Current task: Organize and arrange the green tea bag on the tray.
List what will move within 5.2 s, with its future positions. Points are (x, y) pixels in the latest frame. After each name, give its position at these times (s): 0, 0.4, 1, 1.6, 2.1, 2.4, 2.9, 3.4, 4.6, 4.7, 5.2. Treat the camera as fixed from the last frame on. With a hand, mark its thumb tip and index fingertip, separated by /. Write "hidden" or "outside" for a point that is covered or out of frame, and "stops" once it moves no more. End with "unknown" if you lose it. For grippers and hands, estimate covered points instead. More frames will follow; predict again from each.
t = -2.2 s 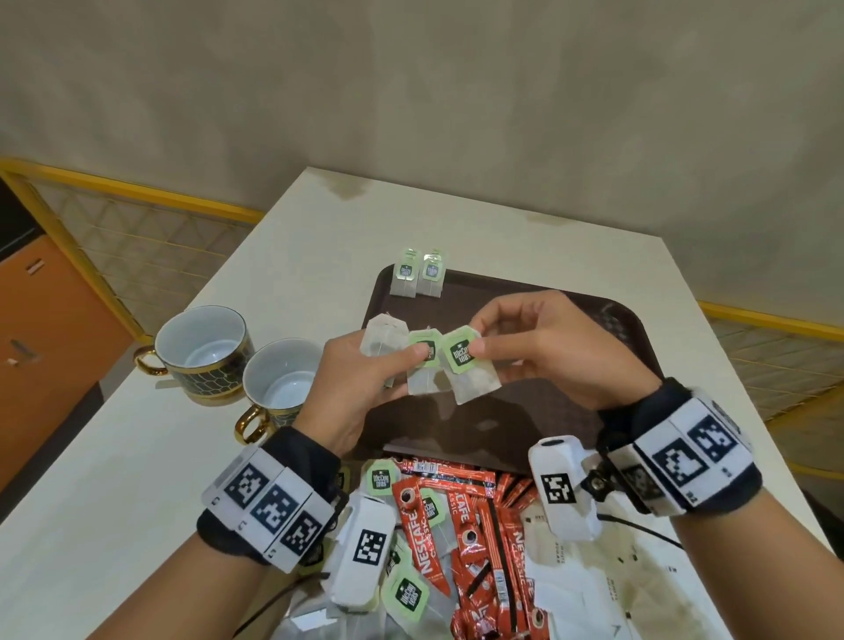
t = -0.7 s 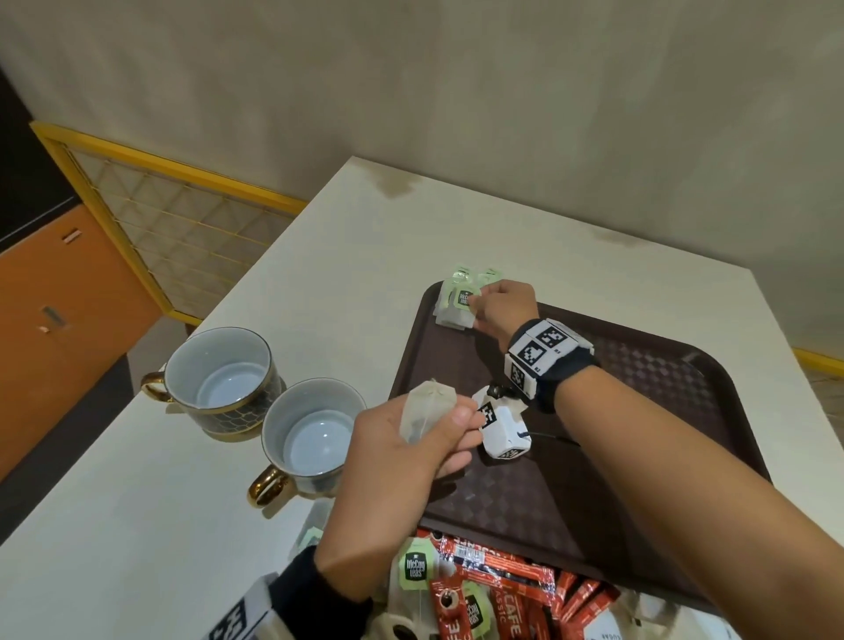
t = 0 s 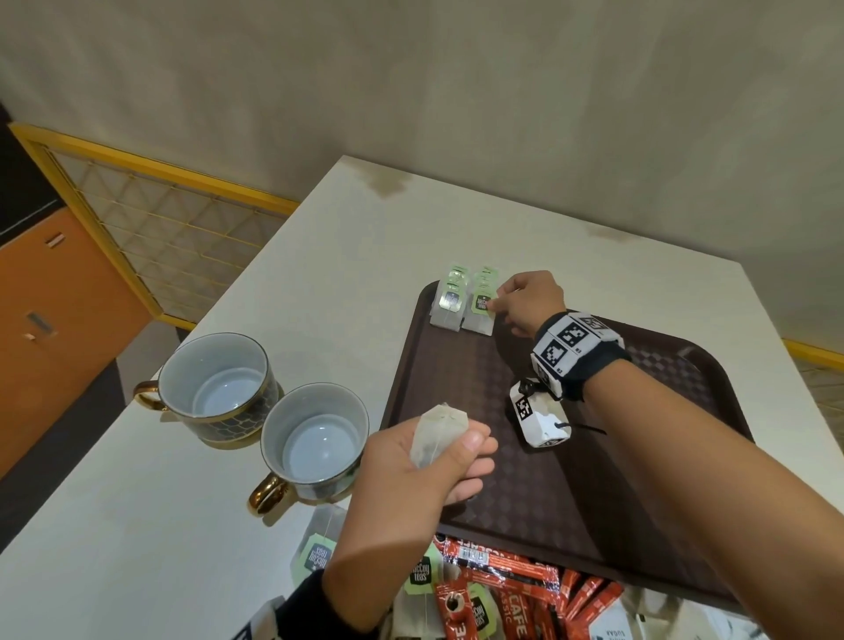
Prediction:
green-tagged tea bag: (438, 434) (436, 436) (441, 443) (445, 448) (444, 451) (451, 422) (511, 418) (552, 566) (527, 588) (533, 587) (580, 569)
green-tagged tea bag: hidden hidden hidden hidden hidden (447, 471) (481, 477) (479, 489) (497, 538) (500, 540) (495, 468)
left hand: (481, 426)/(491, 425) (478, 428)/(488, 426) (483, 437)/(493, 435) (488, 443)/(500, 442) (489, 447)/(498, 449) (461, 428)/(477, 404) (500, 430)/(528, 412) (476, 436)/(524, 438) (531, 580)/(527, 474) (541, 595)/(535, 484) (523, 516)/(515, 473)
right hand: (488, 304)/(498, 302) (476, 307)/(498, 301) (459, 310)/(474, 291) (488, 283)/(499, 270) (492, 307)/(483, 304) (510, 294)/(514, 282) (521, 398)/(521, 391) (589, 520)/(562, 511) (539, 573)/(535, 548) (535, 560)/(532, 544) (585, 534)/(581, 510)

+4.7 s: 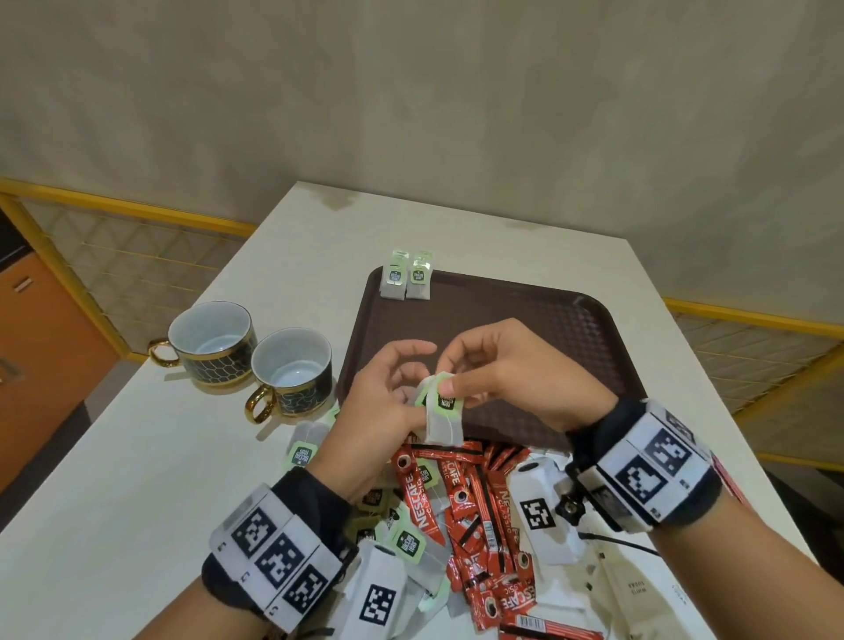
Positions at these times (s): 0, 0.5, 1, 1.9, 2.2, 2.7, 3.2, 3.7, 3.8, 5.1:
green-tagged tea bag: (443, 410) (457, 370) (442, 369) (407, 289) (395, 279) (420, 292) (418, 286) (414, 287) (415, 286) (411, 295)
green-tagged tea bag: (423, 395) (418, 352) (424, 342) (395, 301) (389, 293) (390, 286) stops
left hand: (450, 419)/(441, 352) (436, 376)/(431, 354) (420, 345)/(450, 354) (409, 369)/(376, 320) (391, 366)/(382, 335) (408, 372)/(408, 354) (408, 380)/(409, 364) (406, 384)/(409, 369) (406, 384)/(409, 369) (380, 510)/(406, 472)
right hand: (439, 386)/(439, 383) (457, 349)/(455, 339) (436, 350)/(433, 344) (414, 287)/(414, 281) (399, 278)/(398, 268) (422, 289)/(421, 280) (417, 281)/(429, 271) (423, 292)/(434, 280) (415, 283)/(429, 275) (401, 522)/(382, 471)

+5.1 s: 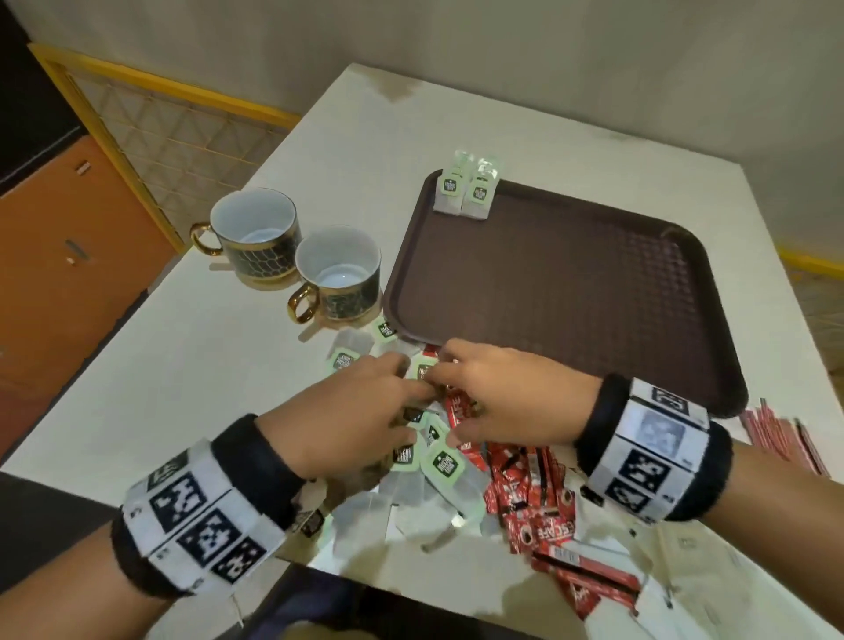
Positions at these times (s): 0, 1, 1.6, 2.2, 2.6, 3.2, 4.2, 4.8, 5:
bunch of green-tagged tea bags: hidden hidden (465, 300) (437, 269) (362, 314) (290, 327) (333, 336) (248, 330) (241, 312)
green-tagged tea bag: hidden (363, 359) (358, 319) hidden hidden hidden hidden hidden hidden
green-tagged tea bag: hidden hidden hidden hidden hidden (409, 366) (375, 321) hidden hidden
green-tagged tea bag: hidden (319, 519) (319, 519) (319, 519) (319, 519) (319, 519) hidden (310, 530) (324, 495)
left hand: (420, 425)/(450, 392) (364, 368)/(346, 342) (368, 339)/(342, 287) (415, 225)/(455, 238) (381, 293)/(409, 295) (298, 322)/(327, 286) (346, 315)/(376, 301) (269, 324)/(300, 278) (264, 306)/(290, 265)
right hand: (442, 440)/(425, 387) (412, 407)/(433, 380) (458, 303)/(466, 298) (438, 284)/(439, 251) (378, 318)/(403, 261) (418, 358)/(409, 357) (386, 307)/(357, 308) (343, 556)/(314, 513) (374, 567)/(328, 564)

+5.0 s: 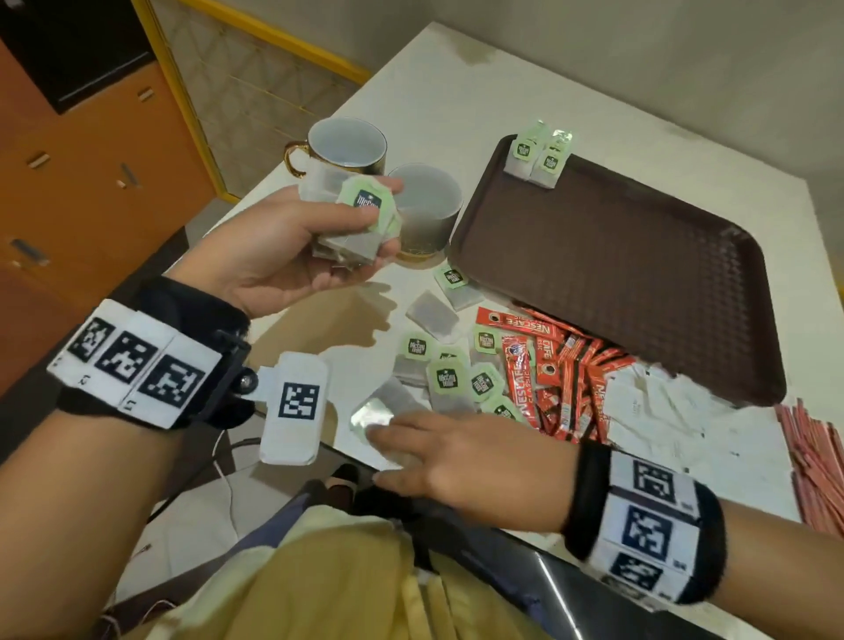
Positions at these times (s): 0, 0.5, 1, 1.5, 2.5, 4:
bunch of green-tagged tea bags: (353, 215) (352, 215) (360, 218) (335, 221) (352, 217) (342, 225)
green-tagged tea bag: (380, 412) (389, 380) stops
small bunch of green-tagged tea bags: hidden (462, 361) (479, 303) (412, 348) (426, 340) (419, 339)
left hand: (377, 212)/(404, 179) (376, 205)/(400, 181) (377, 211)/(403, 190) (353, 213)/(378, 190) (370, 212)/(394, 191) (360, 217)/(383, 194)
right hand: (427, 475)/(383, 467) (470, 341)/(476, 317) (473, 337)/(475, 303) (404, 336)/(412, 280) (426, 329)/(449, 298) (415, 352)/(405, 300)

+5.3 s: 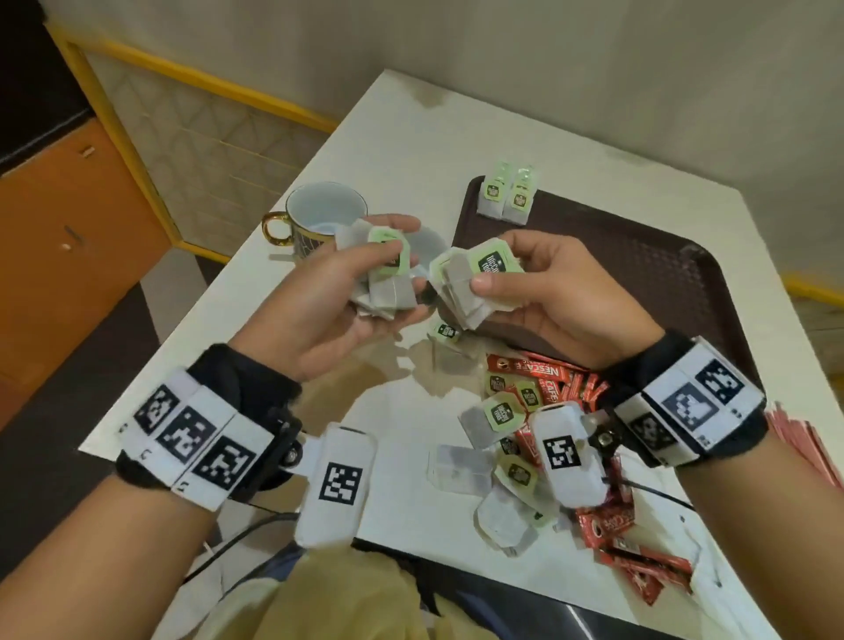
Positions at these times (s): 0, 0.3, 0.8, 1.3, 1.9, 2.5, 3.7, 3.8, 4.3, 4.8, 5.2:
bunch of green-tagged tea bags: (378, 271) (456, 282) (526, 289) (541, 279) (529, 260) (515, 240) (520, 228) (518, 227) (507, 243) (506, 239) (492, 247)
small bunch of green-tagged tea bags: (472, 280) (504, 255) hidden hidden hidden hidden hidden hidden hidden hidden hidden
green-tagged tea bag: hidden hidden (627, 257) (663, 270) (637, 248) (658, 193) (529, 205) (529, 204) (529, 198) (533, 197) (537, 196)
green-tagged tea bag: hidden hidden (576, 302) (593, 282) (585, 254) (608, 207) (494, 201) stops
green-tagged tea bag: hidden hidden (551, 281) (565, 268) (551, 249) (529, 231) (534, 225) (531, 225) (520, 240) (519, 234) (505, 242)
left hand: (400, 245)/(423, 225) (462, 224)/(502, 258) (547, 287)/(549, 262) (565, 273)/(558, 249) (557, 254)/(542, 230) (525, 238)/(524, 208) (558, 236)/(525, 218) (553, 233)/(521, 219) (534, 256)/(514, 227) (542, 250)/(511, 222) (529, 252)/(490, 233)
right hand: (478, 287)/(468, 271) (503, 258)/(483, 240) (608, 263)/(602, 256) (629, 282)/(621, 277) (612, 262)/(606, 259) (640, 201)/(646, 191) (522, 214)/(526, 201) (523, 218)/(531, 204) (512, 214)/(535, 194) (493, 218)/(495, 181) (485, 217)/(483, 195)

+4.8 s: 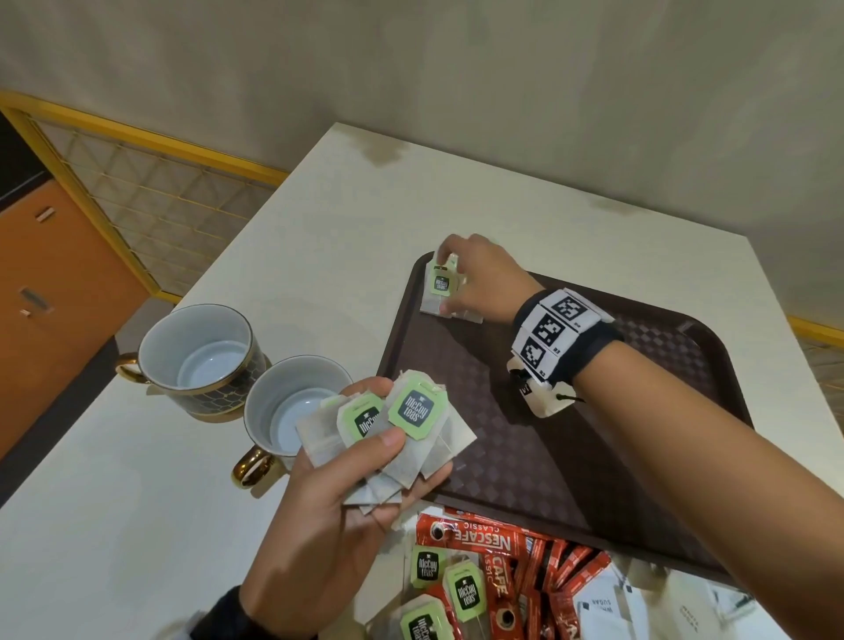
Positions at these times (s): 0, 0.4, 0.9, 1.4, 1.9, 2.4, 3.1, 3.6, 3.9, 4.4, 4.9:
bunch of green-tagged tea bags: (386, 438) (367, 451) (383, 448) (430, 435) (427, 421) (368, 395) (387, 422) (400, 437) (401, 442) (402, 446) (399, 452)
green-tagged tea bag: (411, 421) (394, 431) (414, 430) (485, 405) (527, 439) (466, 314) (468, 291) (470, 305) stops
green-tagged tea bag: hidden hidden hidden (446, 373) (478, 390) (457, 346) (434, 299) stops
left hand: (433, 467)/(404, 399) (403, 488)/(383, 402) (404, 457)/(403, 398) (454, 426)/(461, 366) (465, 409)/(479, 369) (400, 373)/(405, 334) (418, 400)/(428, 361) (433, 426)/(443, 381) (435, 431)/(444, 386) (434, 435)/(442, 394) (431, 439)/(441, 400)
right hand: (439, 310)/(441, 264) (432, 307)/(430, 279) (459, 274)/(462, 282) (504, 410)/(497, 371) (536, 411)/(534, 410) (471, 304)/(479, 301) (474, 284)/(477, 284) (478, 301)/(488, 294) (481, 295)/(494, 291) (487, 298)/(478, 300) (494, 270)/(491, 269)

